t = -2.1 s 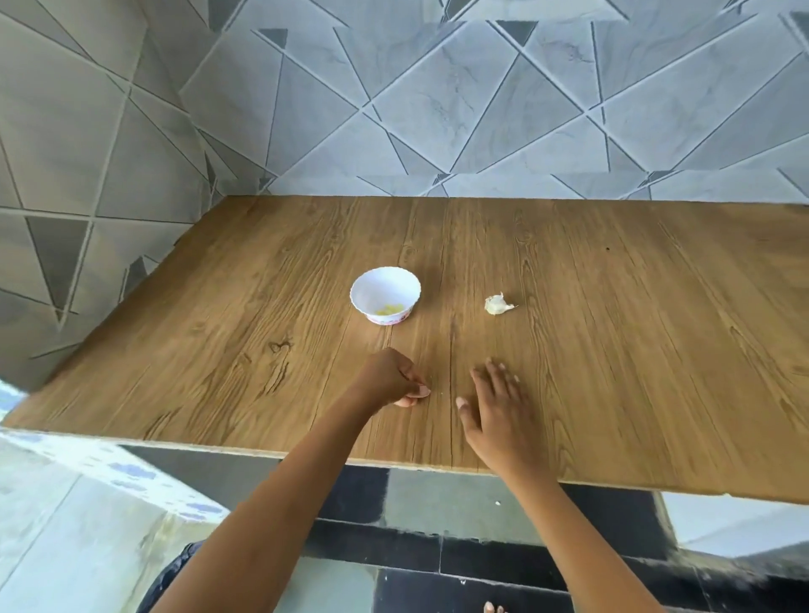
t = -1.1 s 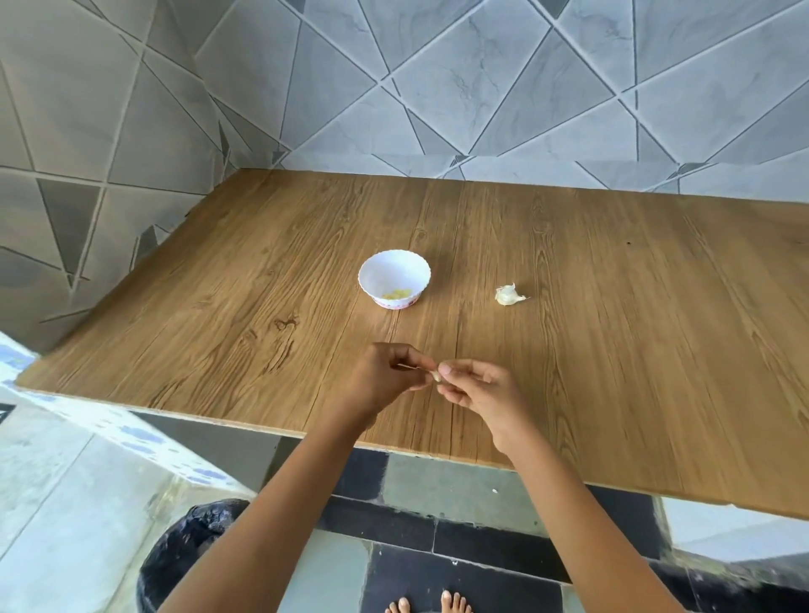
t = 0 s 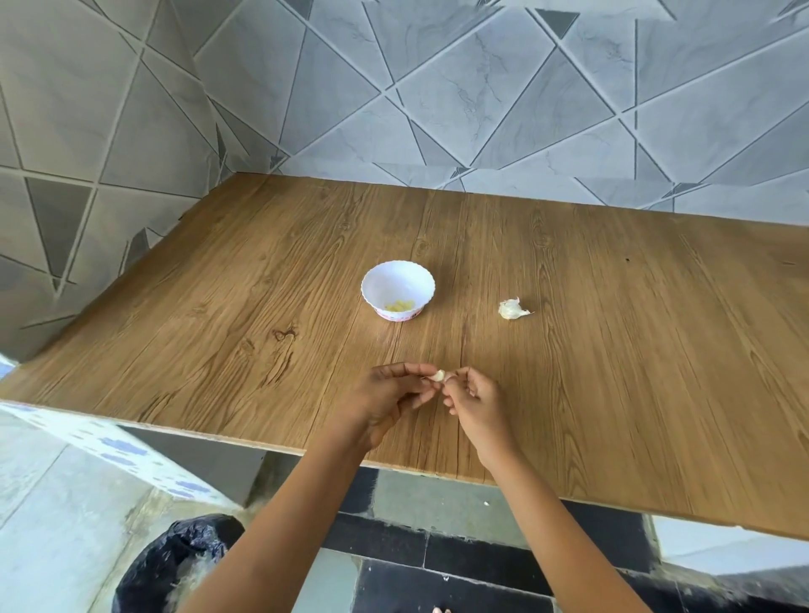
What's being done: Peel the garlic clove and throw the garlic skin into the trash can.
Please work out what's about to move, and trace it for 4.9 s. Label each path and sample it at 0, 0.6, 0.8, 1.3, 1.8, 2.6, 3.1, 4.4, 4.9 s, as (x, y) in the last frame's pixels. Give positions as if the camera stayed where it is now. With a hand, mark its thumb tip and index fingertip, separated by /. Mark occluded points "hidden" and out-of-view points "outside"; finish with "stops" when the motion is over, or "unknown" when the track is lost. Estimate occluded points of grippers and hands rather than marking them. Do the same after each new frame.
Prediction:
small garlic clove: (437, 375) (434, 368) (440, 371) (445, 374) (449, 372) (453, 375) (442, 373) (455, 372) (452, 374)
left hand: (429, 385)/(439, 372) (432, 363)/(436, 352) (434, 368)/(437, 358) (444, 375)/(445, 367) (444, 374)/(449, 364) (443, 379)/(451, 365) (435, 371)/(436, 362) (443, 372)/(448, 370) (443, 370)/(445, 368)
right hand: (445, 376)/(440, 384) (450, 381)/(457, 391) (445, 373)/(444, 368) (449, 374)/(443, 378) (454, 368)/(447, 383) (464, 364)/(454, 384) (443, 376)/(442, 366) (453, 379)/(456, 372) (451, 376)/(456, 376)

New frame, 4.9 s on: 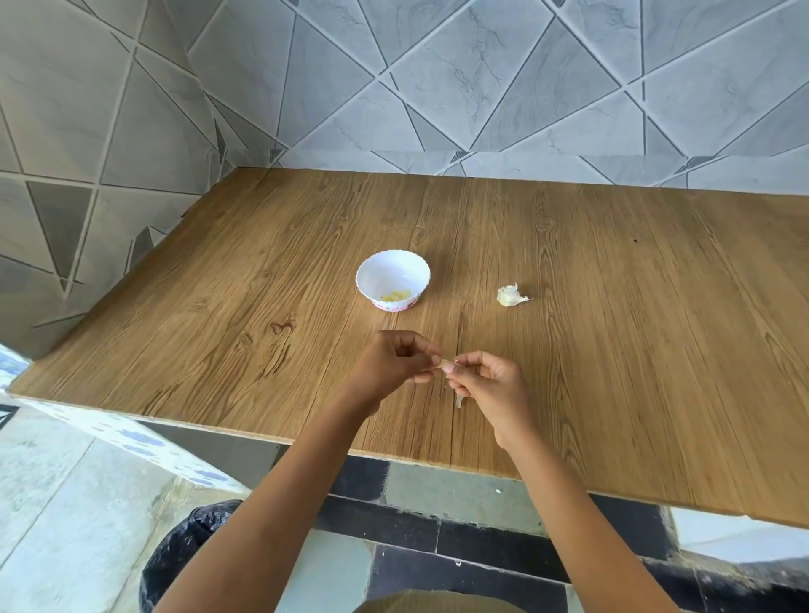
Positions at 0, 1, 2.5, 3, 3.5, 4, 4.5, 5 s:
small garlic clove: (444, 364) (367, 333) stops
papery garlic skin pieces: (459, 399) (459, 399) (506, 397) (503, 396) (535, 403) (548, 407) (511, 397) (379, 397)
left hand: (435, 360)/(438, 358) (377, 371)/(396, 359) (490, 367)/(508, 366) (484, 356)/(512, 362) (430, 353)/(449, 358) (440, 363)/(447, 368) (493, 377)/(501, 374) (312, 390)/(308, 365)
right hand: (444, 365)/(449, 366) (475, 391)/(478, 369) (489, 367)/(499, 363) (490, 358)/(485, 348) (526, 363)/(510, 352) (540, 369)/(520, 358) (492, 371)/(495, 359) (374, 359)/(351, 358)

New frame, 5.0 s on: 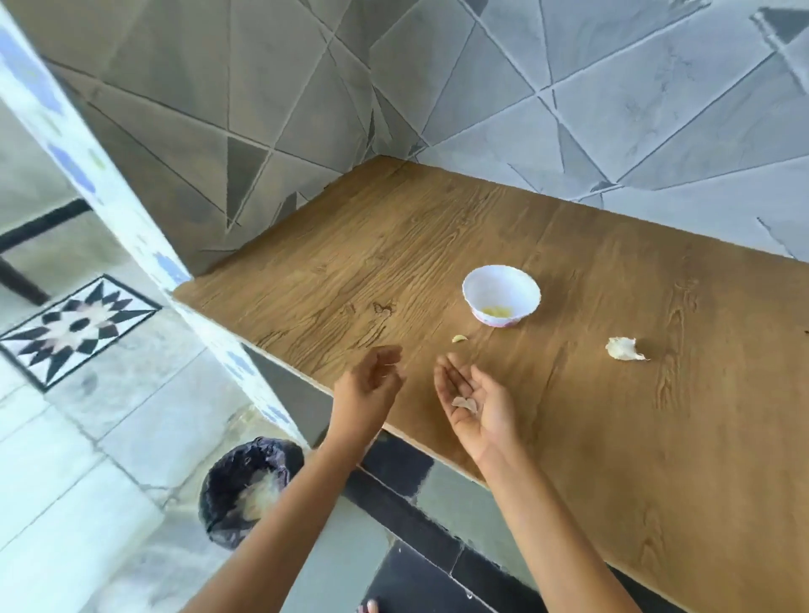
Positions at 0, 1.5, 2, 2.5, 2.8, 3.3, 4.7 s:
left hand: (400, 374)/(403, 351) (237, 464)/(242, 457) (256, 473)/(264, 471) (196, 447)/(189, 436) (170, 409)/(173, 394) (412, 371)/(406, 340) (566, 306)/(585, 306)
right hand: (465, 366)/(444, 357) (267, 456)/(262, 475) (257, 452)/(251, 470) (228, 437)/(241, 420) (196, 409)/(218, 387) (488, 407)/(510, 381) (585, 401)/(607, 381)

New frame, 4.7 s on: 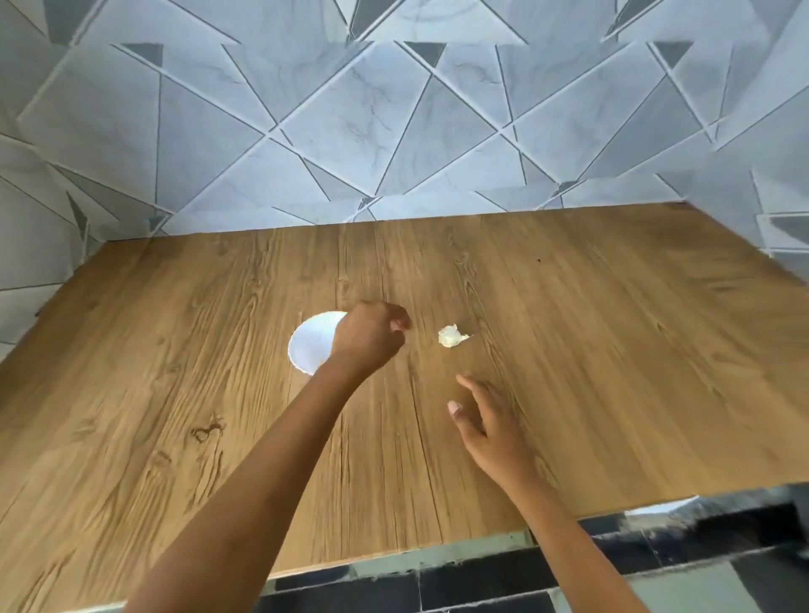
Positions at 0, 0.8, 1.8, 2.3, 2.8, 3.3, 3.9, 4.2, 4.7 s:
partial white garlic bulb: (451, 336) (466, 339) (443, 351) stops
small garlic clove: hidden hidden hidden (388, 473) (386, 473) (389, 458) (392, 468) (391, 468) (400, 453)
left hand: (391, 328)/(405, 319) (470, 351)/(466, 337) (399, 391)/(398, 380) (387, 470)/(387, 463) (382, 466)/(377, 459) (387, 455)/(394, 454) (396, 466)/(394, 463) (396, 467)/(392, 460) (396, 449)/(396, 453)
right hand: (448, 402)/(453, 373) (470, 338)/(460, 332) (436, 350)/(447, 334) (426, 451)/(434, 422) (425, 450)/(435, 421) (426, 451)/(435, 425) (429, 452)/(435, 424) (426, 455)/(424, 430) (399, 457)/(393, 466)

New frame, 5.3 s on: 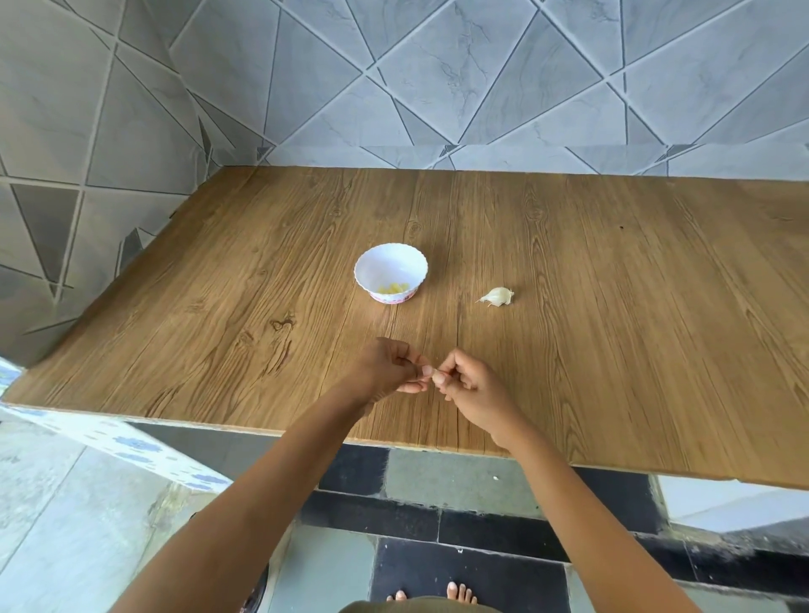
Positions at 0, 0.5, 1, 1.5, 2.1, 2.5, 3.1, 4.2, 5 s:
small garlic clove: (432, 373) (436, 363) (439, 359) (425, 355) (435, 350) (444, 348) (436, 344) (432, 343) (369, 331)
left hand: (432, 373)/(429, 372) (434, 364)/(436, 358) (428, 356)/(432, 358) (416, 353)/(420, 353) (425, 350)/(431, 353) (418, 365)/(421, 364) (428, 342)/(427, 338) (426, 349)/(421, 335) (367, 331)/(367, 329)
right hand: (431, 377)/(438, 384) (437, 362)/(436, 364) (445, 358)/(437, 361) (434, 367)/(436, 369) (438, 358)/(434, 346) (443, 357)/(441, 342) (437, 356)/(436, 338) (435, 350)/(433, 341) (454, 386)/(464, 362)

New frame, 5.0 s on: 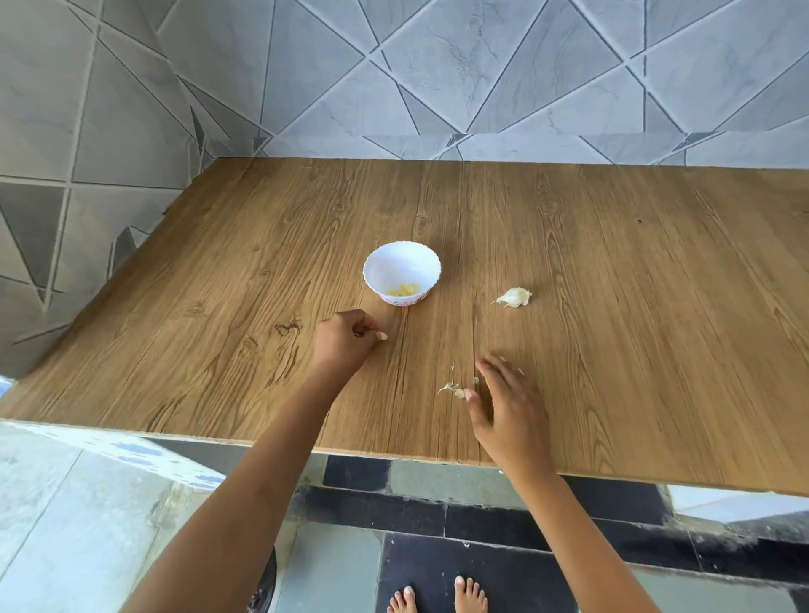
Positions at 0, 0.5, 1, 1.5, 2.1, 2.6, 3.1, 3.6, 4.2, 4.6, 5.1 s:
papery garlic skin pieces: (454, 389) (454, 389) (482, 387) (515, 384) (549, 395) (547, 399) (509, 382) (501, 379) (326, 427) (129, 569) (173, 565)
left hand: (378, 336)/(378, 333) (439, 369)/(466, 353) (459, 388)/(468, 390) (501, 372)/(524, 375) (462, 377)/(470, 368) (464, 363)/(464, 367) (492, 363)/(510, 367) (465, 351)/(481, 343) (226, 479)/(219, 457) outside outside
right hand: (471, 393)/(481, 367) (496, 399)/(502, 375) (508, 379)/(503, 353) (500, 362)/(520, 364) (545, 353)/(520, 345) (544, 356)/(519, 347) (500, 346)/(491, 339) (501, 342)/(478, 337) (304, 396)/(266, 408) (88, 553)/(40, 590) (153, 557)/(142, 577)

